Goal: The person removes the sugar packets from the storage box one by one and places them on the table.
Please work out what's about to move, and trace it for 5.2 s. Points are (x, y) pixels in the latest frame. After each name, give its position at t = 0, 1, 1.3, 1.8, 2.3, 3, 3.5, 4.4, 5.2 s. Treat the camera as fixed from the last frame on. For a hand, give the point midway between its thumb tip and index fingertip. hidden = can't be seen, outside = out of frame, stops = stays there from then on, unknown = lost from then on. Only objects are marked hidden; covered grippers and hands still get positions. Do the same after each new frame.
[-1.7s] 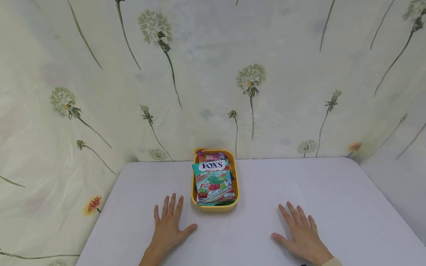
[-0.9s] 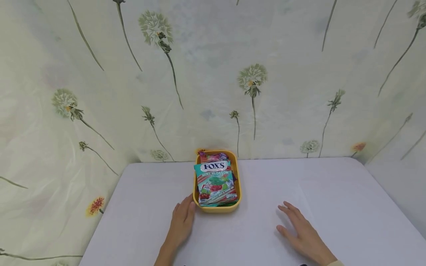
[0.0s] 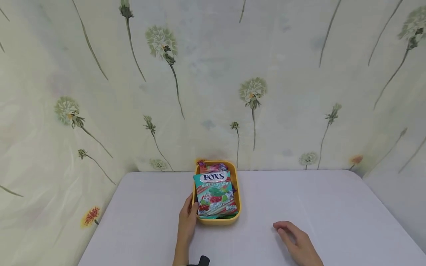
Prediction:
right hand: (282, 223) (271, 212) (263, 204) (252, 194) (240, 195) (231, 194) (228, 192) (228, 194) (237, 187)

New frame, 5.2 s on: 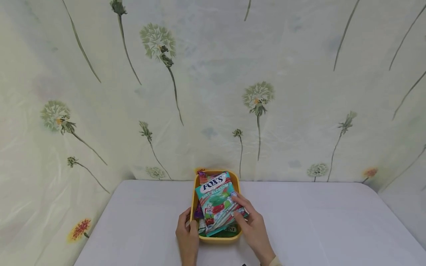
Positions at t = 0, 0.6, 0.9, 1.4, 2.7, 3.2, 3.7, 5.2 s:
teal Fox's Mint Blossom candy packet: (219, 202) (222, 200) (226, 198) (233, 192) (241, 190) (245, 190) (247, 189) (257, 188)
right hand: (240, 200) (245, 197) (248, 195) (256, 191) (265, 188) (268, 188) (270, 188) (280, 188)

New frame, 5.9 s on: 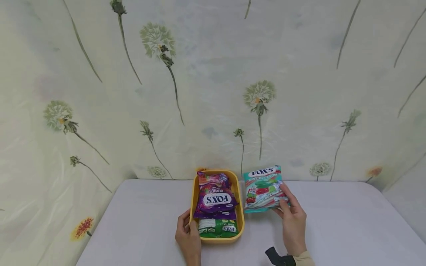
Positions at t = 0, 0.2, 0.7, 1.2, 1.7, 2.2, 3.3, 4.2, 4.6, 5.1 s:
teal Fox's Mint Blossom candy packet: (264, 189) (264, 189) (263, 191) (263, 194) (259, 196) stops
right hand: (287, 189) (288, 189) (287, 190) (285, 193) (282, 197) (287, 197) (288, 196) (248, 194) (235, 196) (227, 191)

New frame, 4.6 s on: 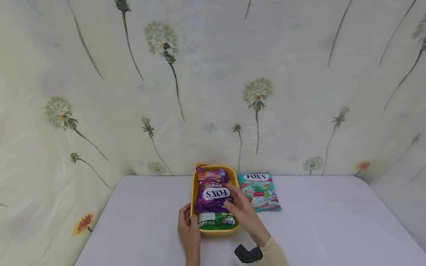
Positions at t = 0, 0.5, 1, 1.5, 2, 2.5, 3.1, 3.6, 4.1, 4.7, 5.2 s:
purple Fox's Berries candy packet: (214, 189) (214, 189) (212, 190) (212, 190) (210, 190) (204, 187) (203, 187) (205, 187) (209, 189) (214, 193) (217, 197)
right hand: (234, 190) (227, 185) (224, 185) (224, 185) (224, 183) (225, 180) (219, 181) (223, 180) (226, 181) (232, 183) (236, 186)

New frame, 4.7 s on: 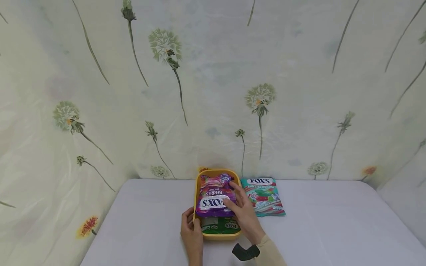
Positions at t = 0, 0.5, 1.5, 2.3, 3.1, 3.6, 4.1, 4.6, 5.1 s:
purple Fox's Berries candy packet: (217, 197) (220, 201) (234, 200) (247, 194) (255, 193) (259, 192) (261, 191) (264, 191) (266, 191)
right hand: (235, 188) (239, 190) (252, 190) (267, 185) (276, 184) (279, 184) (281, 182) (284, 183) (287, 183)

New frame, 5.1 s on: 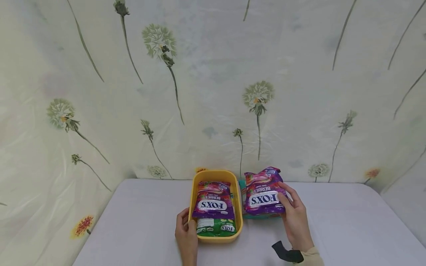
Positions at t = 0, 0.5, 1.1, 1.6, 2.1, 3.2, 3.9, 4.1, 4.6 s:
purple Fox's Berries candy packet: (264, 193) (268, 193) (271, 195) (274, 196) (278, 197) (290, 199) (295, 198) stops
right hand: (285, 185) (289, 185) (291, 186) (293, 188) (298, 190) (312, 192) (316, 192) (315, 193) (316, 196)

